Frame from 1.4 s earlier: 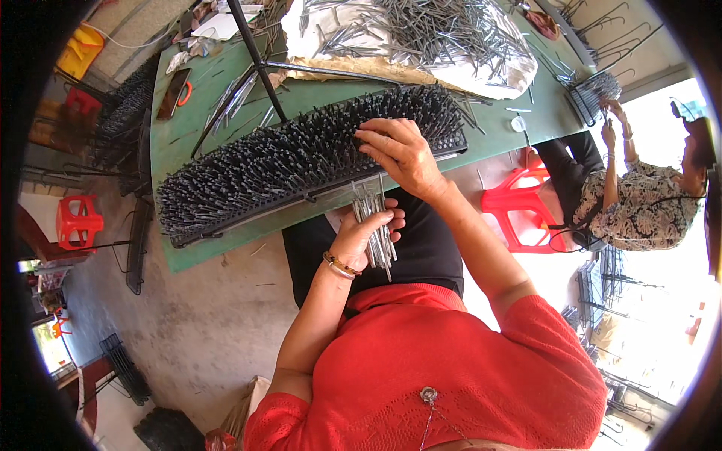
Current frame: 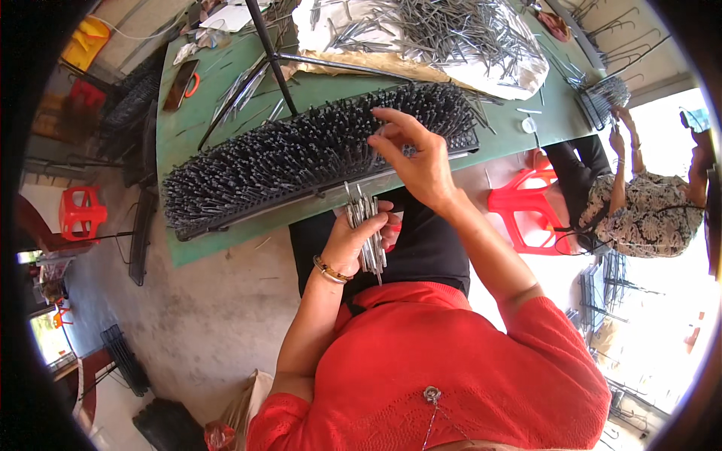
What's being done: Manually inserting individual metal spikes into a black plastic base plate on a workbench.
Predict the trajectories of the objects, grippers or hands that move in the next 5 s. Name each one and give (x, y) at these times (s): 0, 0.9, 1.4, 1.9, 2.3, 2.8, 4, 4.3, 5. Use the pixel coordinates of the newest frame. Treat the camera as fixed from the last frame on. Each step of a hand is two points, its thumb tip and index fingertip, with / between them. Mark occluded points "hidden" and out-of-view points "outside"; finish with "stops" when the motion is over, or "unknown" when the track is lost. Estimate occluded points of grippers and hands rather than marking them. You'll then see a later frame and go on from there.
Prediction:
bundle of metal spikes: (367, 229) (296, 209) (353, 212) (374, 225) (381, 222) stops
metal spike: hidden hidden hidden (397, 213) (425, 128) (400, 139) hidden hidden hidden
metal spike: hidden hidden hidden hidden hidden hidden (406, 207) (420, 178) (419, 128)
left hand: (382, 216)/(387, 205) (301, 188)/(298, 171) (371, 208)/(375, 194) (391, 220)/(398, 212) (395, 216)/(399, 207) (401, 222)/(405, 214) (404, 216)/(410, 203) (402, 213)/(405, 203) (404, 220)/(406, 211)
right hand: (375, 146)/(375, 121) (387, 177)/(353, 171) (386, 183)/(370, 187) (393, 199)/(392, 203) (426, 133)/(429, 123) (405, 141)/(406, 126) (400, 193)/(401, 197) (422, 163)/(418, 166) (426, 126)/(426, 113)

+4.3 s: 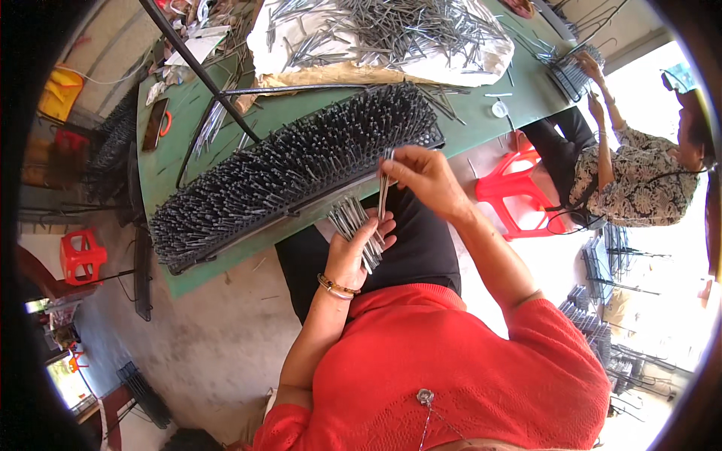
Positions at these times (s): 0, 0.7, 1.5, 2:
metal spike: (385, 184) (376, 135) stops
right hand: (384, 169)/(381, 172) (382, 131)/(381, 119) stops

